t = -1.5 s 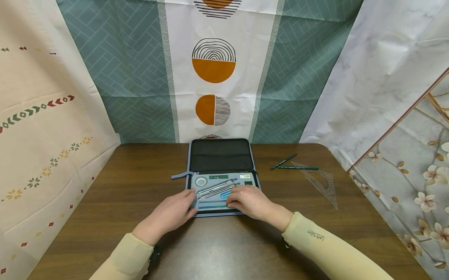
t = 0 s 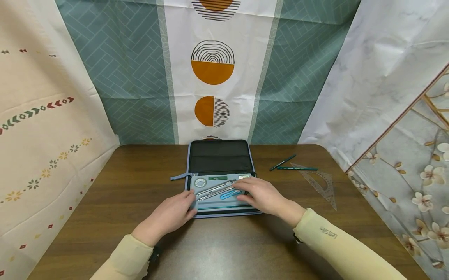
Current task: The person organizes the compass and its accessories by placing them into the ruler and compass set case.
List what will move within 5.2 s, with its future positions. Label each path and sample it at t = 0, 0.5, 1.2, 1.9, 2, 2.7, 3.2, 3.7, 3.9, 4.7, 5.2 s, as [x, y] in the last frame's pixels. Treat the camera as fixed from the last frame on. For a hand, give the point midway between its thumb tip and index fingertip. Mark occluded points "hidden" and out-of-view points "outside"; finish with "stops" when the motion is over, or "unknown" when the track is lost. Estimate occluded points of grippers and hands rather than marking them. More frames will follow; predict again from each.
right hand: [233, 193] [249, 183] [278, 172] [294, 170] [296, 170] [300, 171] [301, 172] [301, 174] [301, 175] stops

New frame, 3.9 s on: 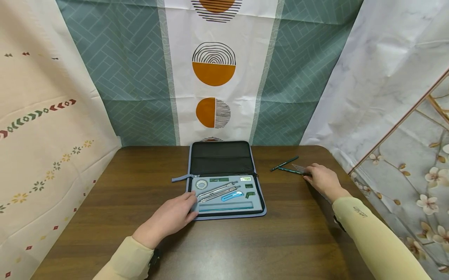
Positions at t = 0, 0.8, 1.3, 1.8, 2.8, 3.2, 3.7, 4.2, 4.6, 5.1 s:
green pencil: [296, 172] [295, 173] [293, 174] [288, 175] [261, 179] [251, 180] [235, 184] [227, 193] [224, 201] [224, 205]
right hand: [303, 176] [303, 178] [302, 179] [296, 180] [268, 183] [257, 183] [243, 187] [233, 196] [231, 202] [230, 206]

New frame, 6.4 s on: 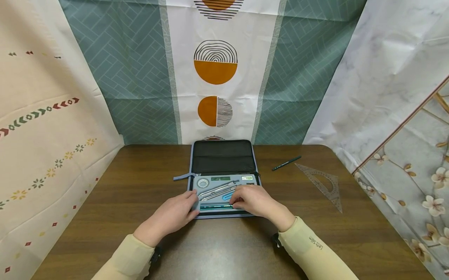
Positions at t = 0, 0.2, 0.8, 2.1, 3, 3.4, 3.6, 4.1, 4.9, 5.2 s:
right hand: [230, 207] [230, 207] [230, 207] [247, 187] [276, 168] [281, 167] [283, 166] [285, 166] [287, 167] [288, 169]

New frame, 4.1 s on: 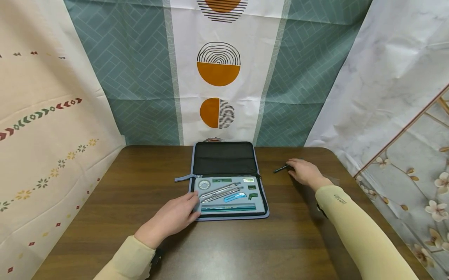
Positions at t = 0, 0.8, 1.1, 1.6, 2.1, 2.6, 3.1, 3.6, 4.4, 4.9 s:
green pencil: [287, 166] [288, 170] [288, 171] [287, 170] [283, 167] [278, 170] [264, 176] [250, 184] [233, 196] [226, 205]
right hand: [287, 168] [289, 170] [289, 171] [289, 171] [287, 168] [279, 172] [266, 177] [252, 185] [235, 199] [227, 205]

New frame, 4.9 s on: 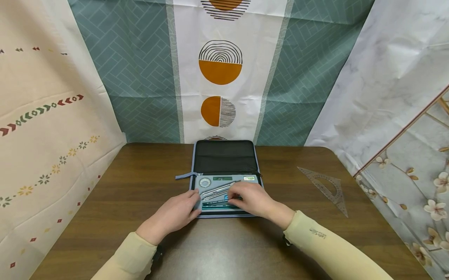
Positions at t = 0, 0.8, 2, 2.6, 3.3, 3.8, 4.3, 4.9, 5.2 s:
left hand: [197, 207] [198, 207] [197, 207] [197, 207] [198, 207] [197, 203] [192, 173] [190, 161] [190, 160]
right hand: [227, 203] [227, 205] [229, 204] [247, 200] [257, 204] stops

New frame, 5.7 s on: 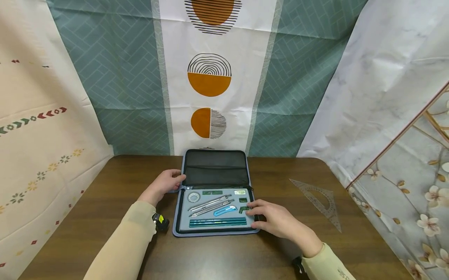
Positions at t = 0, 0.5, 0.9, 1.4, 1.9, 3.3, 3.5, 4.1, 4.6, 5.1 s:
right hand: [247, 221] [247, 221] [247, 221] [247, 222] [250, 221] [323, 197] [326, 197] [329, 201] stops

